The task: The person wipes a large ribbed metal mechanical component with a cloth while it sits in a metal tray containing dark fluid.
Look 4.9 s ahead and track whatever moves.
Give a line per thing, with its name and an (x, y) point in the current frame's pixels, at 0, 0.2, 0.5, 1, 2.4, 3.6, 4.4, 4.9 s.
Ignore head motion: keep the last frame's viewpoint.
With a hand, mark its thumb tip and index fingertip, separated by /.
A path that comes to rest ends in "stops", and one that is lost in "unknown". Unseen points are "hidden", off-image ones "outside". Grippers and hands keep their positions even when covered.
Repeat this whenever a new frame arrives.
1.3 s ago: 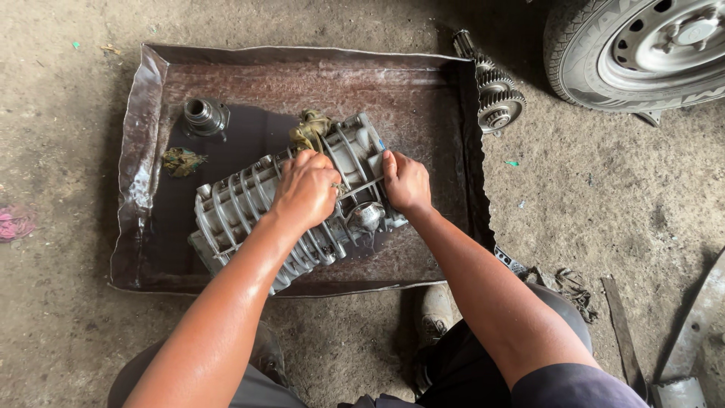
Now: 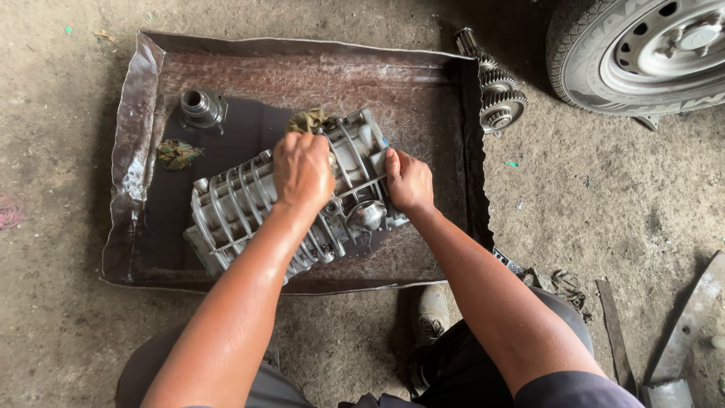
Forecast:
dirty olive-yellow cloth: (307, 125) (306, 125) (309, 129) (305, 122) (306, 123) (305, 126) (305, 140) (305, 144)
left hand: (320, 156)/(322, 157) (326, 162)/(327, 164) (334, 187)/(339, 179) (321, 150)/(322, 153) (328, 162)/(329, 154) (325, 158)/(329, 156) (329, 171)/(335, 175) (328, 169)/(330, 168)

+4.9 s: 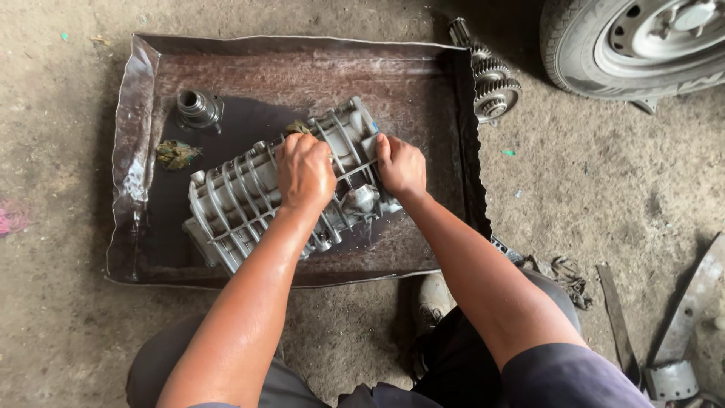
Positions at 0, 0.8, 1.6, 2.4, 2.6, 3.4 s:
left hand: (322, 155)/(324, 154) (320, 154)/(326, 160) (313, 146)/(316, 143) (314, 153)/(322, 156) (320, 172)/(331, 176) (319, 155)/(324, 157)

